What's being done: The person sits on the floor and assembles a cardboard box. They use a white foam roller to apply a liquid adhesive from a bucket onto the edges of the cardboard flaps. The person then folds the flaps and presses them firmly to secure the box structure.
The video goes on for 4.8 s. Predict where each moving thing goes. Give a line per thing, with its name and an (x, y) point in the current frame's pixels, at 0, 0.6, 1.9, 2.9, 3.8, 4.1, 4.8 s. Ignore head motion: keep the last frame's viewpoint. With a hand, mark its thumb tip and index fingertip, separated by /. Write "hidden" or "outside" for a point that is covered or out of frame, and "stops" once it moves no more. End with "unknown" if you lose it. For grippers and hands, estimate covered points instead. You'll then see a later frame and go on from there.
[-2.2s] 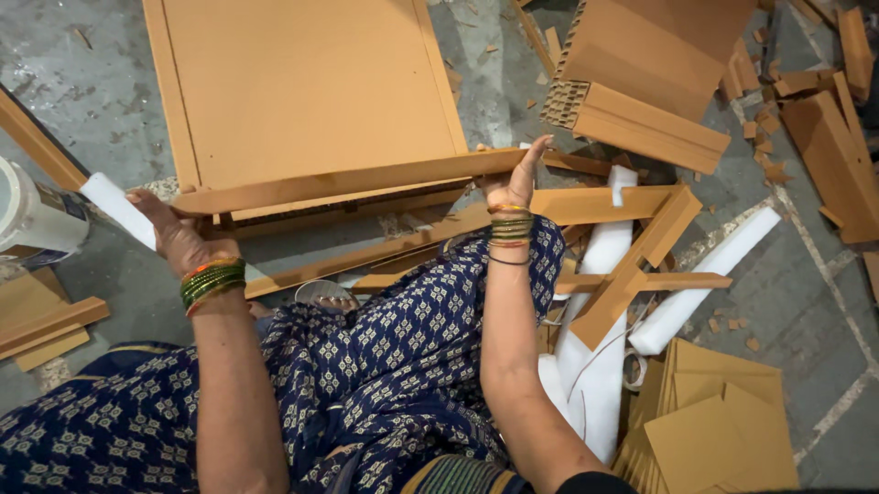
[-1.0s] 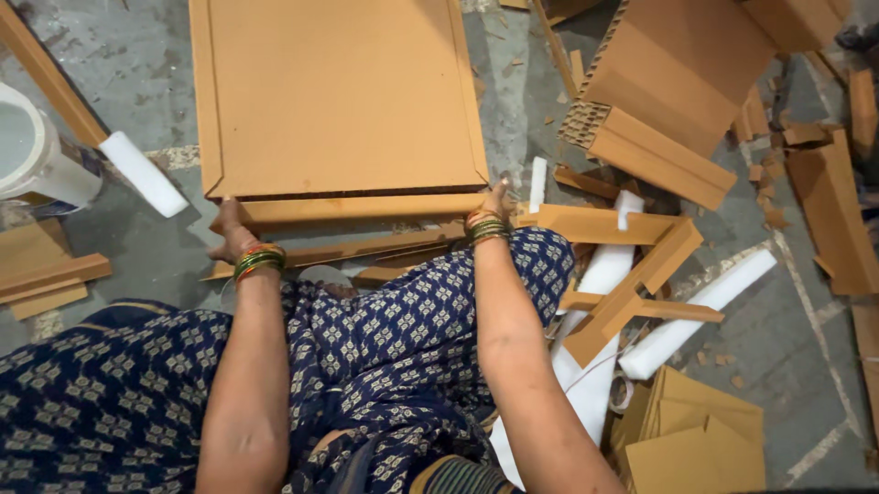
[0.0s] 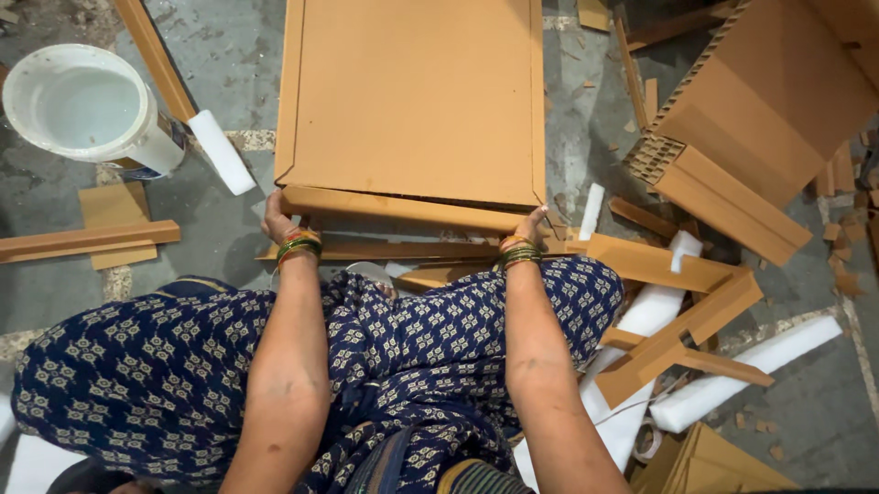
left hand: (276, 192)/(269, 206) (271, 188)/(275, 188) (274, 191)/(277, 196) (273, 188)/(276, 192) (276, 187)/(262, 213) (278, 188)/(261, 215) (272, 188)/(249, 216)
right hand: (549, 203)/(540, 245) (557, 207)/(538, 246) (562, 223)/(528, 219) (563, 222)/(528, 223) stops

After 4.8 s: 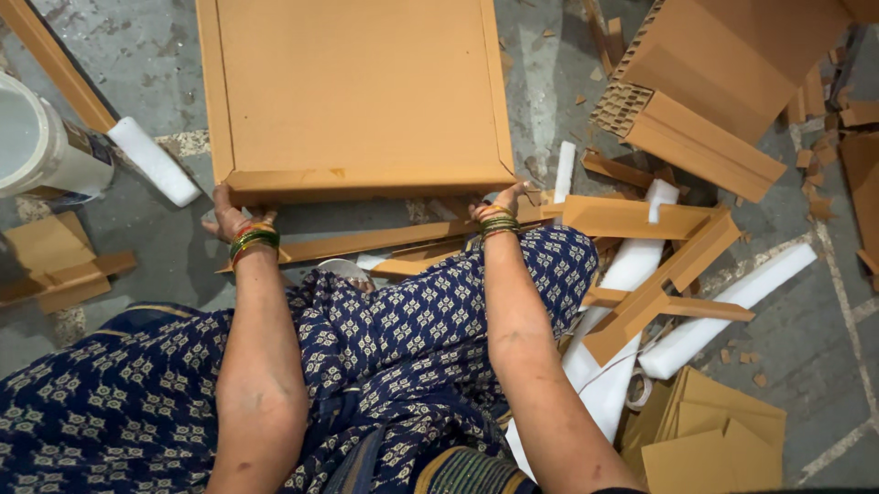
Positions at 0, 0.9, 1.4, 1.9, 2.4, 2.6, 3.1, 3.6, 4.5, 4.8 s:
left hand: (221, 185)/(203, 217) (218, 184)/(200, 218) (222, 185)/(200, 219) (220, 190)/(196, 219) (232, 184)/(200, 214) (236, 182)/(200, 215) (233, 186)/(200, 213) (231, 176)/(211, 213) (225, 171)/(216, 167) (236, 177)/(230, 171)
right hand: (533, 182)/(499, 193) (516, 179)/(499, 186) (511, 173)/(507, 189) (510, 170)/(504, 185) (513, 169)/(503, 183) (513, 168)/(503, 180) (513, 171)/(498, 179) (505, 169)/(512, 183) (501, 170)/(492, 174) (502, 169)/(493, 178)

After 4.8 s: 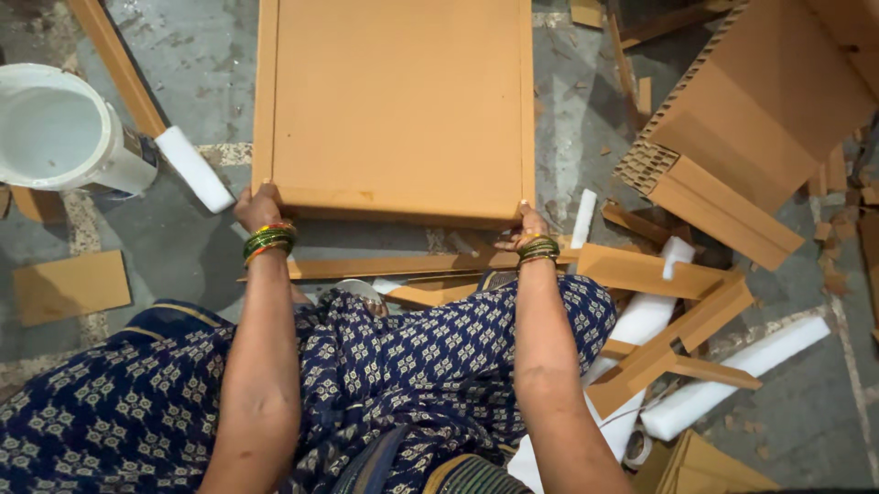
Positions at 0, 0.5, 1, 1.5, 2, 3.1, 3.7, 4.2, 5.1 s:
long brown cardboard edge strip: (396, 204) (394, 200) (397, 199) (393, 205) (392, 204) (382, 202) (381, 198) (383, 201) (378, 195)
left hand: (269, 183)/(263, 177) (223, 174)/(256, 176) (277, 189)/(233, 199) (271, 187)/(271, 196) (263, 183)/(253, 184) (258, 183)/(249, 190) (257, 178)/(252, 189) (263, 175)/(234, 172) (269, 176)/(222, 152)
right hand: (523, 197)/(513, 205) (522, 192)/(509, 206) (522, 187)/(520, 200) (513, 188)/(511, 202) (513, 187)/(513, 200) (512, 191)/(508, 199) (508, 190)/(507, 198) (504, 188)/(511, 196) (495, 198)/(540, 186)

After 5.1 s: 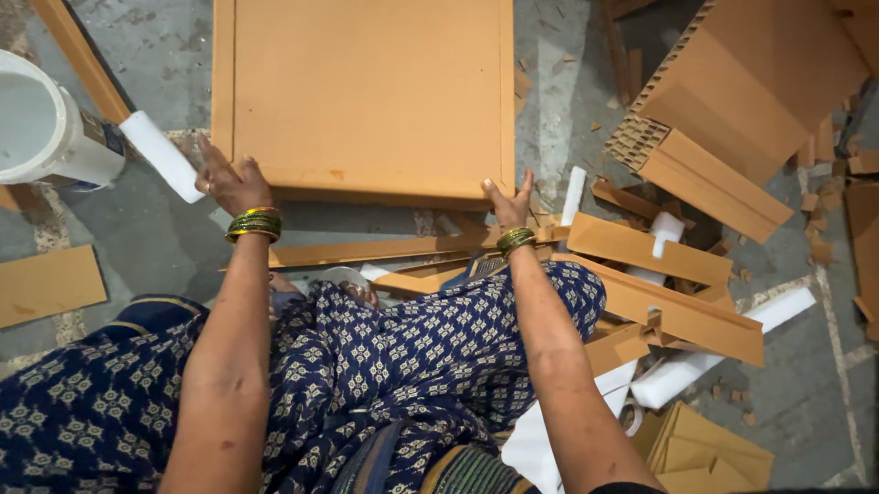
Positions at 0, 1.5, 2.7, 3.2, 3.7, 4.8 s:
left hand: (249, 162)/(196, 138) (366, 188)/(381, 162) (364, 183)/(379, 154) (365, 185)/(376, 157) (359, 185)/(382, 156) (357, 180)/(370, 150)
right hand: (486, 183)/(531, 170) (389, 201)/(402, 155) (400, 190)/(401, 144) (411, 193)/(402, 153) (400, 207)/(418, 151) (514, 171)/(566, 191)

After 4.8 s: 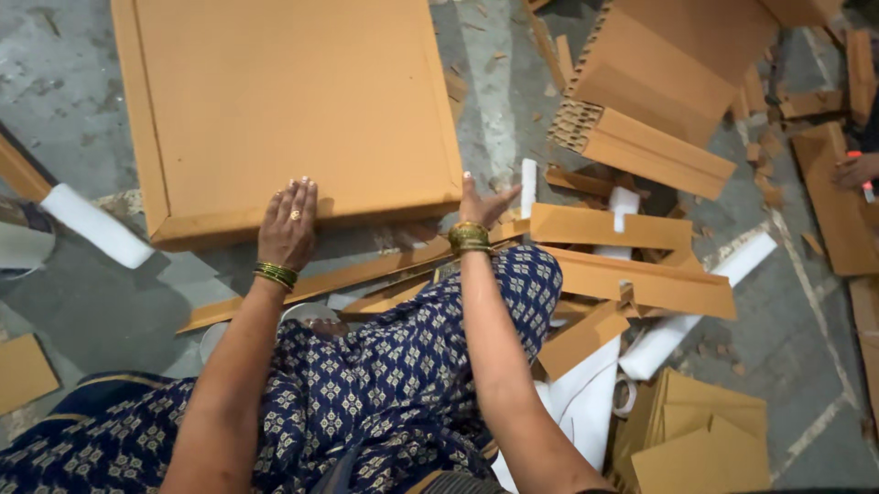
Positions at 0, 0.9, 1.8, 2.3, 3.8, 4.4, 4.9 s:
right hand: (467, 176)/(523, 186) (445, 176)/(483, 183) stops

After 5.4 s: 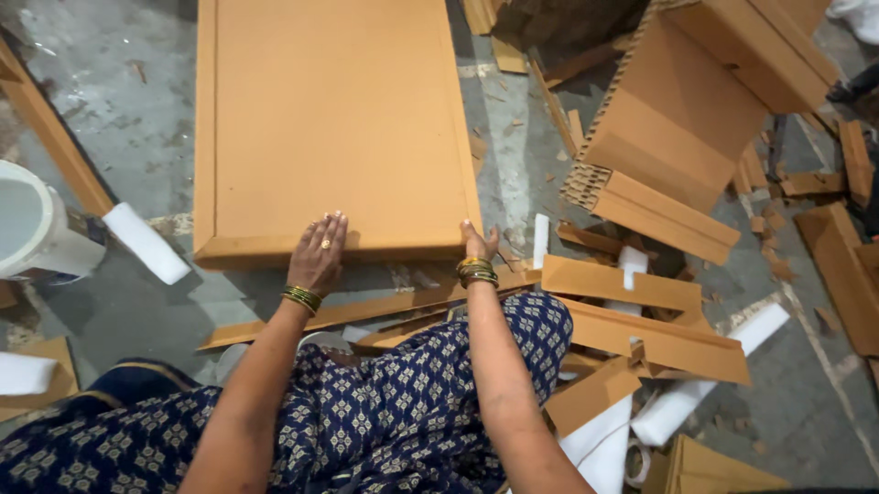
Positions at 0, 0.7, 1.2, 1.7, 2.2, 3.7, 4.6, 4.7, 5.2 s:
left hand: (335, 256)/(342, 217) (341, 261)/(344, 216) (341, 260)/(345, 216) (338, 257)/(344, 215) (339, 255)/(345, 213) (365, 262)/(362, 251) (355, 240)/(382, 247) (353, 241)/(374, 246) (355, 246)/(364, 257)

